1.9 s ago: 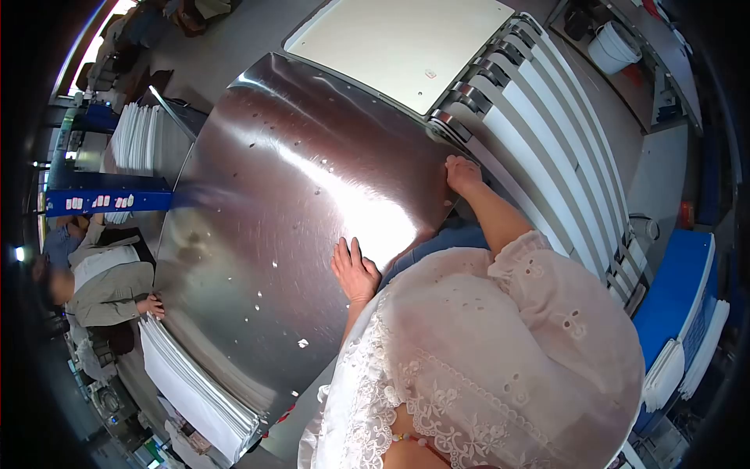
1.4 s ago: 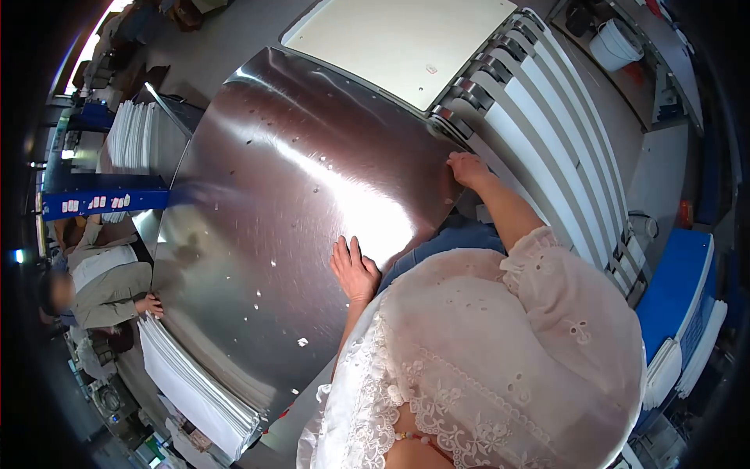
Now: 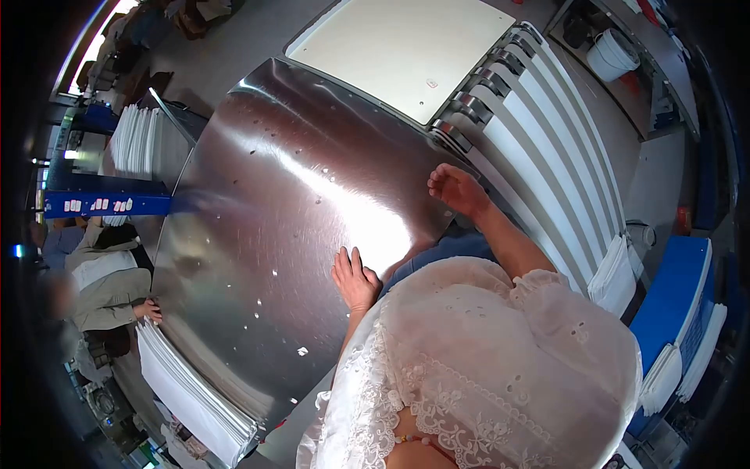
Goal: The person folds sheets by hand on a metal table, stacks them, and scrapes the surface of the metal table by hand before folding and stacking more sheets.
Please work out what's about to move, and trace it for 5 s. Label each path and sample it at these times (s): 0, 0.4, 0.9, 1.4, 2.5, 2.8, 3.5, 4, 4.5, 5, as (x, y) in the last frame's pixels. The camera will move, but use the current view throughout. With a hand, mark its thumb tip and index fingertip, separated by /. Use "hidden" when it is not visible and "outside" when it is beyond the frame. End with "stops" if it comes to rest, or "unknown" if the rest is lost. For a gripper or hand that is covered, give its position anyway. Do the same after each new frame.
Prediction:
stack of folded white sheets: (612, 273) (612, 273) (612, 273) (612, 273) outside (396, 1) (288, 172) (268, 223) (268, 216) (282, 203)
folded white sheet: hidden hidden hidden hidden hidden hidden hidden (226, 270) (227, 287) (179, 360)
right hand: (445, 167)/(446, 175) (442, 164)/(422, 165) (430, 198)/(441, 175) (439, 222)/(440, 188) (457, 15)/(461, 12) (421, 21)/(424, 10) (280, 282)/(257, 270) (331, 230)/(317, 210) (336, 180)/(348, 156) (247, 281)/(248, 264)

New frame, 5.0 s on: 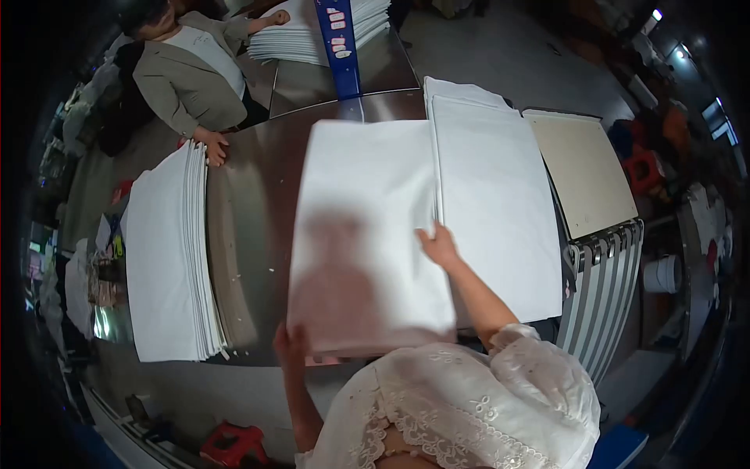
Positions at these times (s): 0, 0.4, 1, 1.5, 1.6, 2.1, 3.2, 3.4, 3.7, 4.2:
stack of folded white sheets: (495, 205) (495, 205) (493, 208) (496, 207) (494, 206) (488, 206) (499, 211) (482, 212) (396, 235) (150, 251)
folded white sheet: (369, 234) (282, 253) (316, 105) (316, 105) (316, 105) hidden hidden hidden hidden hidden
left hand: (299, 327)/(296, 324) (354, 322)/(349, 314) (465, 308)/(441, 298) (470, 277)/(460, 280) (460, 282)/(453, 285) (461, 307)/(439, 299) (511, 299)/(499, 277) (470, 307)/(462, 283) (286, 348)/(307, 318) (110, 370)/(109, 341)
right hand: (420, 231)/(428, 219) (490, 244)/(500, 230) (546, 257)/(559, 259) (557, 242)/(562, 245) (557, 243)/(561, 245) (547, 250)/(556, 252) (536, 215)/(520, 222) (524, 207)/(516, 210) (443, 209)/(454, 196) (112, 183)/(131, 167)

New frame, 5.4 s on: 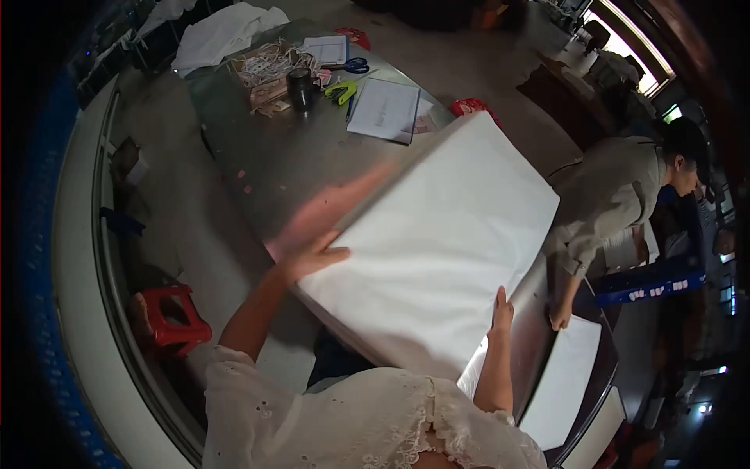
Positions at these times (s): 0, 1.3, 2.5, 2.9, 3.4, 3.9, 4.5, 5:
stack of folded white sheets: (434, 244) (421, 251) (454, 272) (454, 272) (454, 272) hidden hidden hidden
left hand: (351, 248)/(348, 240) (334, 243)/(334, 228) (348, 276)/(350, 247) (461, 399)/(472, 375) (484, 387)/(496, 372) (546, 441)/(557, 432) (542, 466)/(552, 462) (544, 462)/(554, 453)
right hand: (502, 288)/(502, 294) (468, 314)/(469, 322) (441, 371)/(446, 370) outside outside outside outside outside

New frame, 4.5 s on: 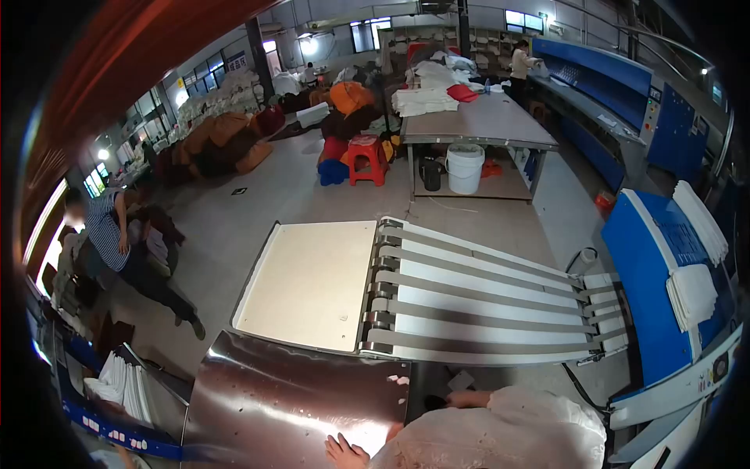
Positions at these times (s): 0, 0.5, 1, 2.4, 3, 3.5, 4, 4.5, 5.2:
left hand: (354, 445)/(340, 435) (352, 427)/(331, 424) (338, 430)/(325, 427) unknown
right hand: (446, 409)/(451, 407) (453, 372)/(456, 372) (441, 380)/(443, 380) stops

